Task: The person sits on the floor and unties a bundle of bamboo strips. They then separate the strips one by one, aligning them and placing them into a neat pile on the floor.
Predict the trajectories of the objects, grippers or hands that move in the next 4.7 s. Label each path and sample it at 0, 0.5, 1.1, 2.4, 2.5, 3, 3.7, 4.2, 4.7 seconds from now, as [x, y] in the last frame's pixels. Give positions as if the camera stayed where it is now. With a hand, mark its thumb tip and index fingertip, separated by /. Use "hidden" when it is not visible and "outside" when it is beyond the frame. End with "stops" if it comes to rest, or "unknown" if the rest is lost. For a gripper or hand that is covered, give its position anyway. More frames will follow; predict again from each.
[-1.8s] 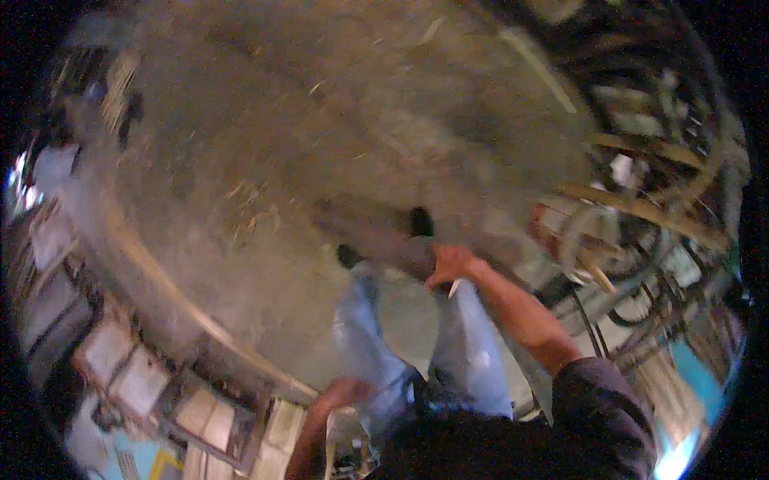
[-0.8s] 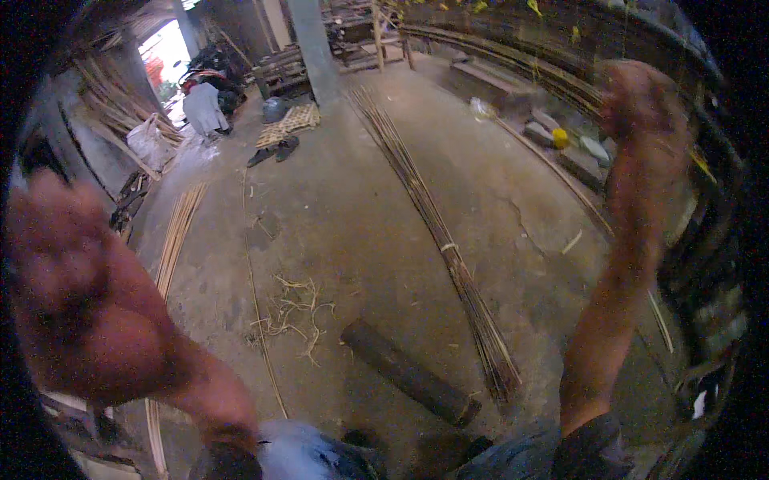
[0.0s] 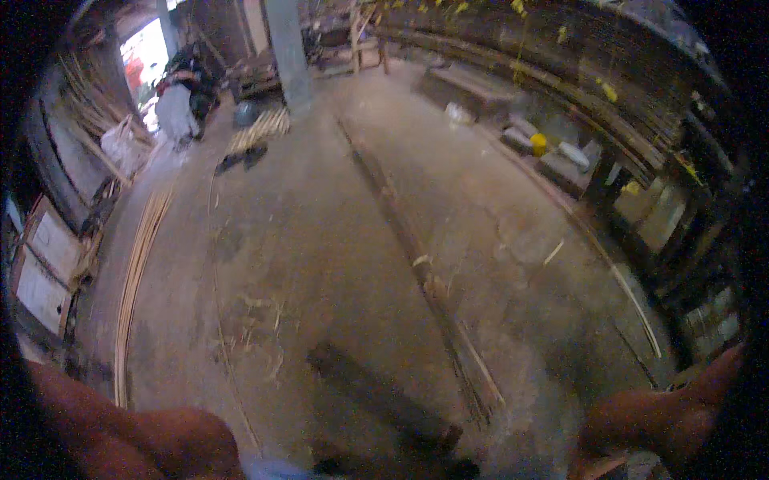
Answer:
bundle of bamboo strips: [418, 256] [418, 256] [418, 256] [407, 271] [398, 280] [389, 300] [371, 302] [374, 311] [376, 311]
pale bamboo tie: [422, 260] [422, 260] [422, 260] [399, 250] [392, 262] [386, 282] [368, 292] [372, 298] [375, 299]
left hand: [160, 251]/[164, 244] [220, 277]/[212, 258] [219, 251]/[203, 214] [365, 411]/[390, 384] [380, 417]/[402, 385] [402, 358]/[387, 336] [389, 375]/[388, 357] [387, 385]/[391, 376] [396, 386]/[397, 377]
right hand: [650, 306]/[650, 280] [654, 321]/[656, 297] [637, 328]/[642, 292] [438, 392]/[459, 359] [418, 414]/[442, 381] [427, 359]/[438, 365] [377, 287]/[380, 292] [383, 307]/[386, 305] [384, 307]/[387, 306]

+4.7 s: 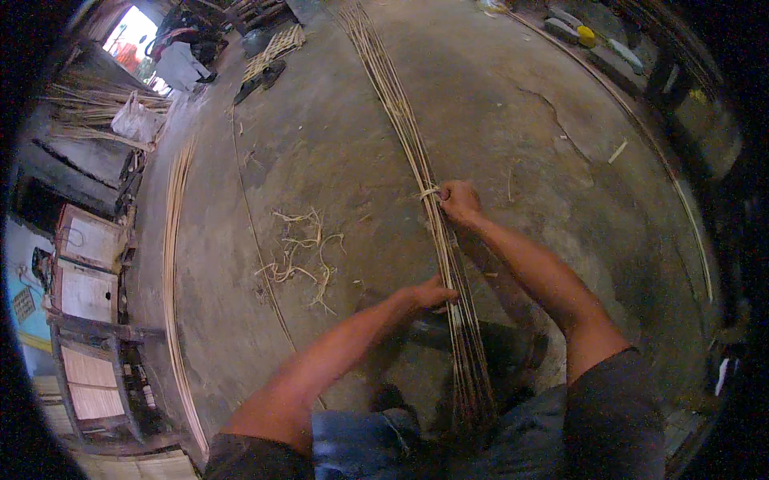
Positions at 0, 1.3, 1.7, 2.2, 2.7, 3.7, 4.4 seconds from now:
bundle of bamboo strips: [433, 206] [439, 205] [412, 186] [409, 180] [417, 213] [420, 216] [424, 219]
pale bamboo tie: [429, 192] [431, 195] [397, 196] [401, 191] [412, 201] [422, 205] [423, 210]
left hand: [462, 298]/[461, 285] [458, 302]/[461, 297] [437, 303]/[437, 289] [423, 299]/[427, 288] [433, 308]/[432, 303] [437, 308]/[445, 284] [414, 305]/[416, 293]
right hand: [441, 201]/[444, 199] [437, 177]/[445, 179] [410, 187]/[417, 188] [422, 190]/[429, 191] [405, 189]/[413, 191] [449, 211]/[451, 209] [431, 205]/[430, 199]

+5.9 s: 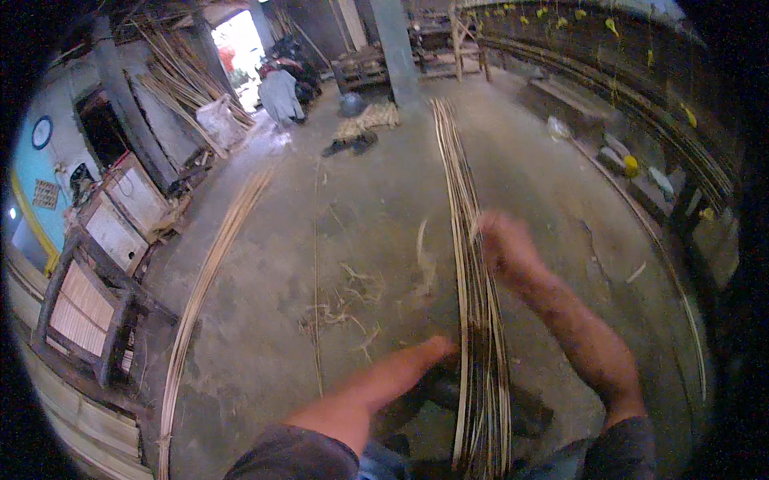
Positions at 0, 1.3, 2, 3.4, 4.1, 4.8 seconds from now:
dark bamboo log: [481, 400] [481, 400] [502, 383] [515, 387] stops
bundle of bamboo strips: [475, 270] [523, 260] [523, 249] stops
thin bamboo strip: hidden hidden hidden [478, 269] [468, 261] [461, 294]
left hand: [458, 362]/[464, 349] [481, 345]/[477, 329] [452, 395]/[472, 363] [488, 359]/[478, 355] [477, 344]/[477, 355] [464, 337]/[464, 344]
right hand: [483, 218]/[475, 228] [525, 394]/[509, 391] [567, 406]/[563, 413] [512, 380]/[505, 373] [480, 386]/[476, 378] [480, 416]/[475, 419]

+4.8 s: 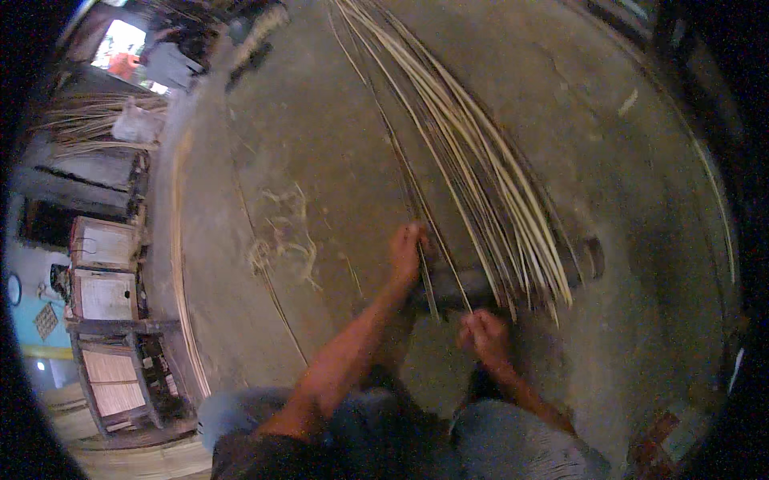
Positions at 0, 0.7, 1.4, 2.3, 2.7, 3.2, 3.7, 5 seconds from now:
thin bamboo strip: [400, 174] [395, 153] [404, 203] [406, 207] [402, 176] [404, 173] [407, 194] [407, 194]
thin bamboo strip: [411, 174] [401, 134] [411, 207] [412, 207] [405, 176] [408, 172] [410, 194] [410, 194]
thin bamboo strip: hidden hidden hidden [439, 204] [415, 134] [424, 165] [426, 193] [404, 169]
left hand: [420, 227]/[426, 233] [426, 231]/[427, 238] [426, 223]/[425, 226] [424, 227]/[420, 228] [435, 235]/[426, 213] [433, 237]/[424, 211] [440, 225]/[420, 197] [437, 234]/[424, 202]
right hand: [468, 322]/[465, 325] [470, 296]/[469, 272] [463, 351]/[470, 335] [478, 313]/[471, 323] [459, 268]/[459, 255] [464, 306]/[469, 286] [467, 324]/[471, 318] [503, 316]/[496, 315]

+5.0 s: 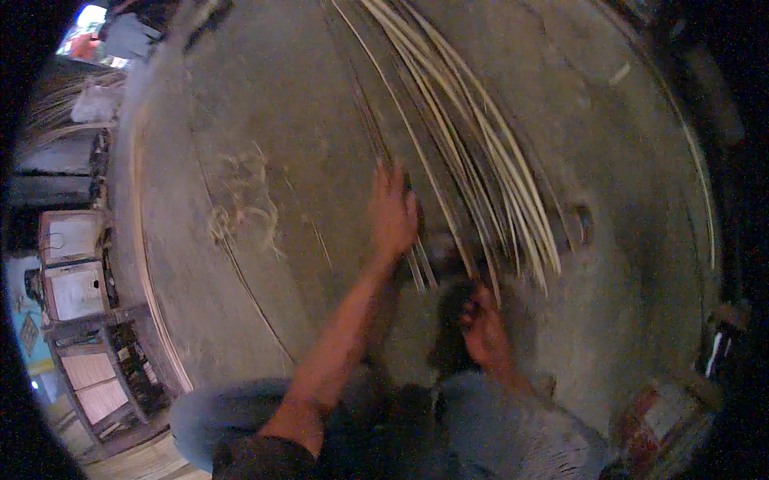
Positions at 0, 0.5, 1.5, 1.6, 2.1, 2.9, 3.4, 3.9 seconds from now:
thin bamboo strip: [415, 138] [391, 136] [357, 99] [388, 94] [375, 88] [422, 174] [387, 184] [381, 177]
left hand: [413, 194]/[399, 158] [412, 203]/[401, 171] [416, 219]/[419, 188] [418, 220]/[421, 189] [416, 218]/[412, 186] [394, 182]/[379, 162] [385, 183]/[378, 166] [388, 187]/[379, 176]
right hand: [488, 289]/[479, 286] [457, 312]/[448, 318] [454, 305]/[440, 292] [469, 300]/[457, 277] [456, 274]/[457, 247] [450, 328]/[453, 311] [419, 326]/[421, 311] [417, 303]/[421, 297]

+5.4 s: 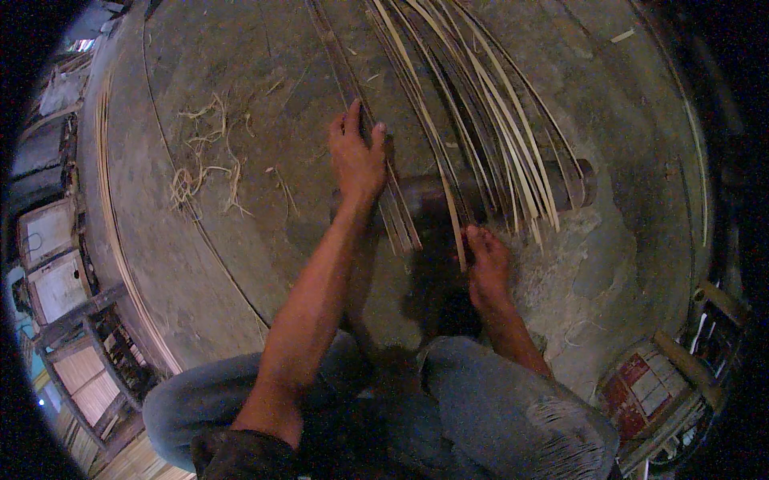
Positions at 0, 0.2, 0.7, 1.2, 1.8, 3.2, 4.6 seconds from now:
thin bamboo strip: [427, 114] [422, 87] [356, 12] [362, 25] [373, 85] [362, 91] [362, 91]
thin bamboo strip: hidden hidden hidden hidden [436, 101] [436, 101] [441, 123]
left hand: [379, 130]/[356, 104] [375, 137]/[355, 109] [380, 147]/[382, 124] [386, 147]/[387, 121] [392, 131]/[366, 95] [384, 131]/[368, 99] [380, 129]/[362, 96]
right hand: [473, 227]/[462, 236] [482, 249]/[472, 255] [440, 194]/[438, 155] [441, 165]/[435, 136] [436, 243]/[432, 220] [431, 263]/[432, 243] [482, 261]/[482, 258]

